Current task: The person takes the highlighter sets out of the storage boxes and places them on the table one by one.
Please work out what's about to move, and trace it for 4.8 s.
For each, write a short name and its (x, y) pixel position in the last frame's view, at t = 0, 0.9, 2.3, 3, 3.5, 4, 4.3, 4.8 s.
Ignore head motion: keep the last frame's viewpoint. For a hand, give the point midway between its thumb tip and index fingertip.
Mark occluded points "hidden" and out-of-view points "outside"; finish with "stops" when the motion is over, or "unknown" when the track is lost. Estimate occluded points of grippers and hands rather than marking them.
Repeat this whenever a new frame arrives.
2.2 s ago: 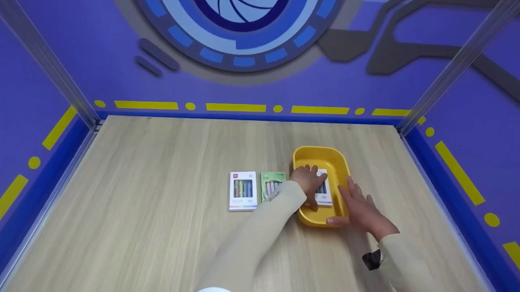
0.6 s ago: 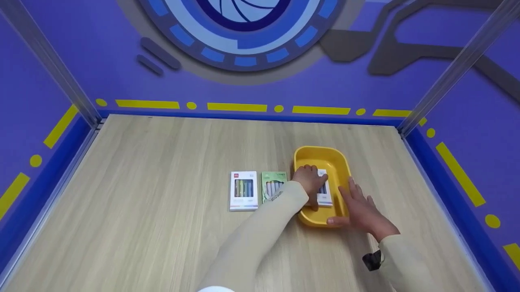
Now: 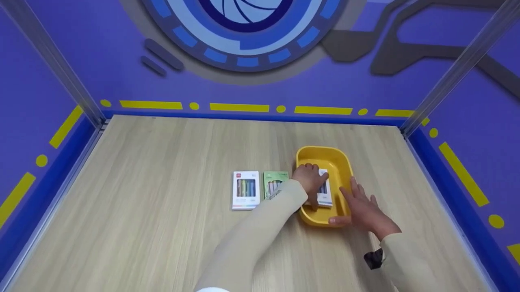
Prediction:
white highlighter set box: (318, 187) (318, 186) (317, 184) (312, 182) (309, 182) (305, 181) (303, 182) (300, 182)
left hand: (323, 194) (325, 193) (324, 192) (319, 190) (316, 190) (313, 191) (311, 191) (307, 191)

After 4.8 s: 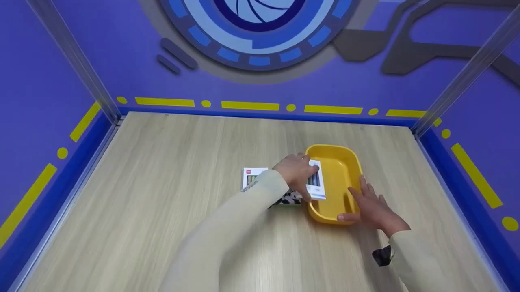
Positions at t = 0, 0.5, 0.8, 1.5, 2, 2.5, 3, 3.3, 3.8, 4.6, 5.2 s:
white highlighter set box: (310, 179) (307, 180) (306, 179) (302, 179) (298, 178) (292, 177) (286, 176) (283, 177) (279, 177) (269, 177) (260, 177)
left hand: (316, 188) (314, 188) (312, 188) (310, 187) (306, 185) (300, 184) (294, 183) (291, 184) (288, 184) (277, 184) (269, 185)

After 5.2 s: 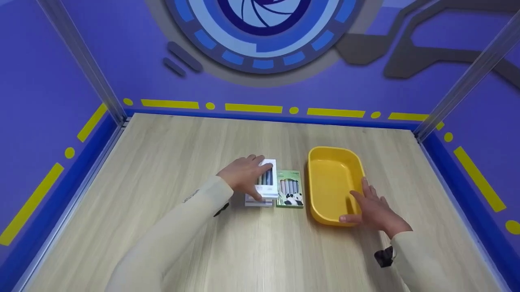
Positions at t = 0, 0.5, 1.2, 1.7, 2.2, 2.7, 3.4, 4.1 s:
white highlighter set box: (263, 178) (258, 180) (247, 180) (240, 181) (235, 183) (230, 184) (227, 186) (226, 186)
left hand: (272, 186) (266, 187) (255, 187) (248, 188) (242, 188) (237, 189) (234, 191) (233, 191)

